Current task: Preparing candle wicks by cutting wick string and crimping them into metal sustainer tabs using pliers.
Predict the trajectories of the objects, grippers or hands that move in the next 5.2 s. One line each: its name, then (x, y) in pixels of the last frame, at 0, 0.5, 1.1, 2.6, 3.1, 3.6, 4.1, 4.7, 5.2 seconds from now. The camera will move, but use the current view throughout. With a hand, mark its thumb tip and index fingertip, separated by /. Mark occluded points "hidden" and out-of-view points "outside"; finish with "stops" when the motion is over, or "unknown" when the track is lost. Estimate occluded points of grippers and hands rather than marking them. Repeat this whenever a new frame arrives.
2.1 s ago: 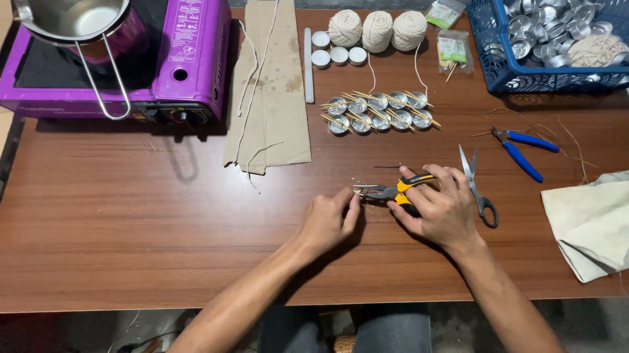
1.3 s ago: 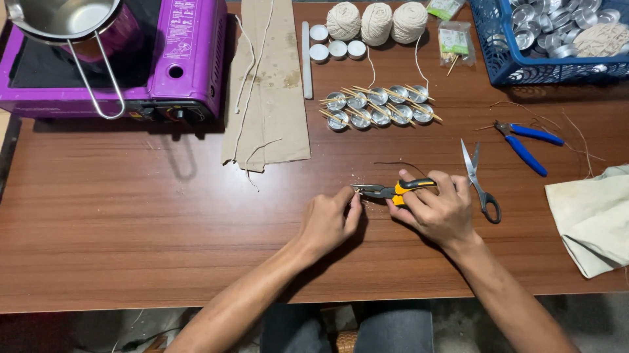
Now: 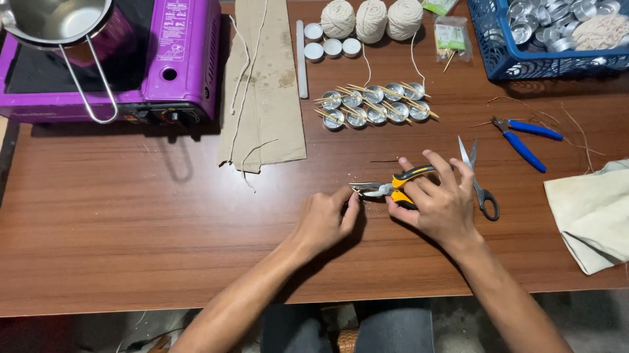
yellow-handled needle-nose pliers: (393, 187) (434, 160) (401, 175) (406, 177) (388, 216) (381, 237) (380, 237) (383, 235) (384, 233)
toothpick wick holder with wick: (356, 190) (364, 188) (374, 206) (375, 202) (353, 185) (354, 197) (357, 198) stops
left hand: (356, 199)/(352, 204) (351, 187)/(350, 209) (367, 205)/(366, 226) (368, 205)/(360, 218) (341, 185)/(331, 210) (345, 196)/(332, 219) (347, 200)/(351, 220) (350, 202)/(356, 224) (349, 196)/(350, 222)
right hand: (386, 194)/(407, 191) (410, 179)/(436, 197) (376, 205)/(412, 213) (378, 200)/(412, 213) (392, 227)/(357, 221) (384, 244)/(392, 270) (381, 241)/(384, 268) (374, 254)/(386, 252) (382, 271)/(369, 253)

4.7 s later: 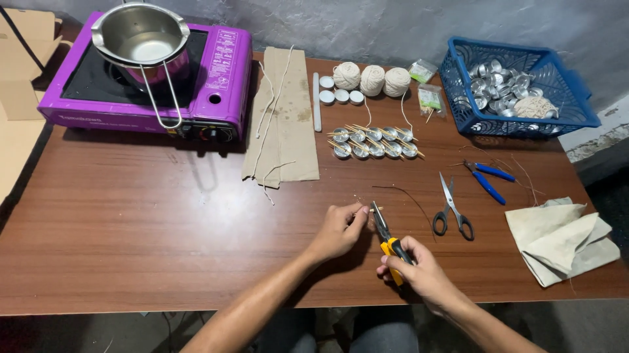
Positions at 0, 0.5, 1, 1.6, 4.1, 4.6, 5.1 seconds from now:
yellow-handled needle-nose pliers: (389, 244) (388, 243) (384, 241) (403, 227) (477, 198) stops
toothpick wick holder with wick: (374, 209) (373, 209) (370, 206) (368, 201) (350, 188) stops
left hand: (368, 209)/(371, 229) (365, 207)/(365, 228) (362, 204)/(363, 226) (358, 200)/(349, 220) (340, 190)/(335, 211) stops
right hand: (383, 259)/(393, 257) (389, 274)/(376, 260) (385, 270)/(371, 260) (403, 252)/(381, 237) outside (517, 107)/(519, 121) (500, 114)/(487, 114)

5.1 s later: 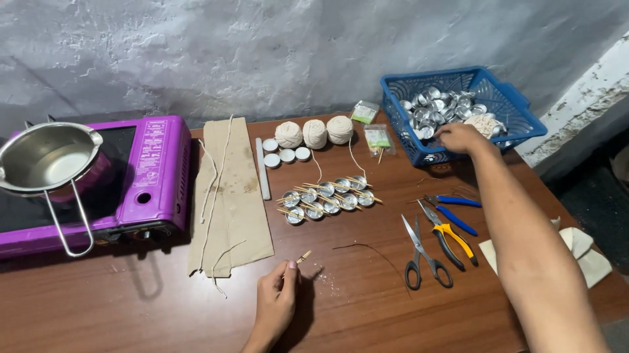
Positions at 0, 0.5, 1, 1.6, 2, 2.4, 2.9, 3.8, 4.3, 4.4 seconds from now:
toothpick wick holder with wick: (304, 257) (303, 257) (303, 254) (304, 255) (311, 254) (328, 273) (333, 254) (372, 212) stops
aluminium tealight cup: hidden hidden (458, 114) (374, 211) (371, 214) stops
left hand: (293, 263)/(292, 289) (292, 261)/(291, 286) (291, 261)/(291, 285) (292, 263)/(289, 288) (299, 263)/(303, 286) (318, 277)/(315, 299) (309, 270)/(315, 287) (316, 279)/(313, 295) (313, 277)/(312, 293) (308, 280)/(315, 290)
right hand: (444, 138)/(433, 139) (440, 136)/(427, 138) (447, 117)/(449, 115) (382, 225)/(381, 221) (371, 231)/(369, 226) (334, 278)/(331, 273) (350, 257)/(347, 254) (382, 221)/(382, 217) stops

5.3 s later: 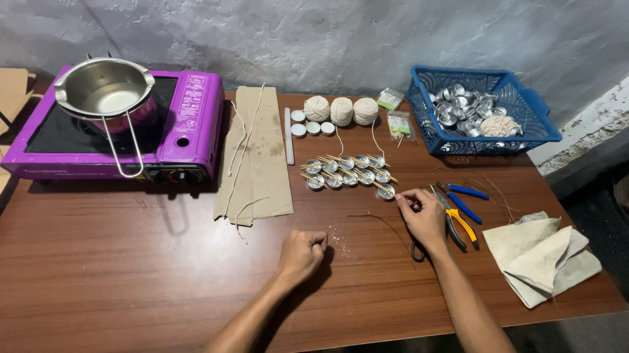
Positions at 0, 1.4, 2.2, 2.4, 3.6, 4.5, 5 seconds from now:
black-handled scissors: (417, 251) (417, 251) (417, 251) (417, 251) (431, 243) (376, 277) (363, 279)
short waxed wick string: (240, 212) (240, 212) (276, 218) (278, 215) (252, 228) (355, 243) (341, 238)
left hand: (317, 251)/(321, 260) (250, 211)/(252, 208) (256, 207)/(255, 207) (257, 207)/(254, 208) (268, 212)/(268, 212) (335, 224)/(337, 228) (332, 228)/(334, 234)
right hand: (398, 197)/(400, 196) (426, 199)/(438, 194) (435, 201)/(436, 194) (435, 202)/(436, 195) (429, 264)/(454, 260) (362, 296)/(374, 290) (356, 292)/(365, 292)

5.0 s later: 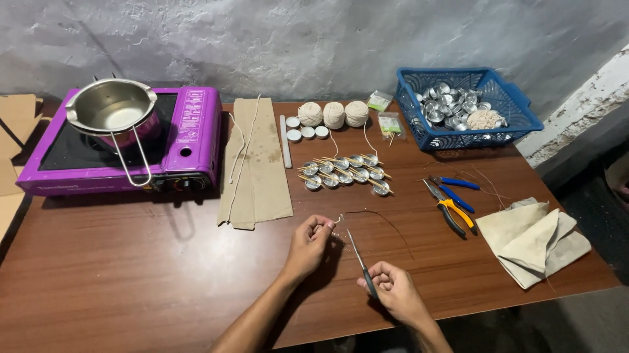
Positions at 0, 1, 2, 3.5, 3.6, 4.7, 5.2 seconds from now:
black-handled scissors: (363, 267) (356, 266) (357, 265) (426, 232) (424, 229) (419, 222) (419, 222)
short waxed wick string: (336, 221) (338, 227) (338, 231) hidden hidden (242, 211) (242, 211)
left hand: (331, 223)/(333, 229) (337, 228)/(337, 235) (341, 231)/(340, 239) (258, 203)/(258, 201) (256, 205)/(258, 200) (280, 217)/(283, 225) (281, 221)/(284, 225)
right hand: (358, 282)/(366, 283) (351, 282)/(365, 290) (354, 278)/(369, 290) (435, 249)/(449, 238) (433, 247)/(447, 236) (368, 224)/(370, 222) (403, 158)/(402, 156)

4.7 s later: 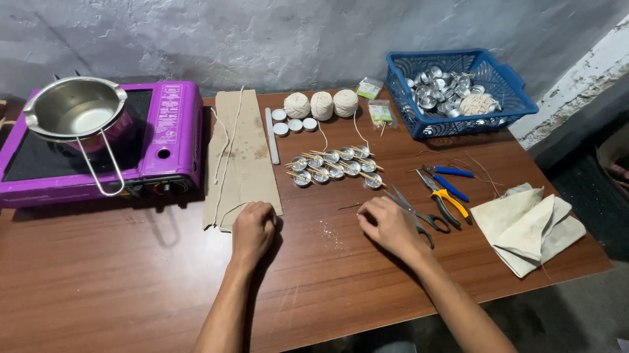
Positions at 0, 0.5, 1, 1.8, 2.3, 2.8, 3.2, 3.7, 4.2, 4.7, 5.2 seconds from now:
wooden toothpick: hidden hidden (387, 126) (389, 167) (389, 167) (389, 167) (389, 167) (389, 167) (387, 164) (384, 169) (321, 210)
wooden toothpick: hidden hidden hidden hidden (383, 127) (382, 127) (382, 126) (389, 158) (389, 163) (386, 170) (323, 210)
left hand: (268, 216)/(271, 224) (269, 220)/(272, 224) (270, 217)/(272, 220) (263, 214)/(272, 216) (262, 213)/(272, 216) (262, 213)/(272, 216) (262, 212)/(272, 216) (262, 213)/(271, 217) (262, 215)/(271, 217) (263, 211)/(271, 202) (317, 217)/(323, 206)
right hand: (360, 218)/(361, 216) (393, 148)/(392, 145) (385, 131)/(390, 132) (388, 140)/(383, 126) (387, 137)/(383, 131) (383, 135)/(383, 132) (384, 134)/(386, 134) (389, 165)/(397, 168) (396, 170)/(393, 173) (396, 175)/(394, 169) (326, 212)/(321, 209)

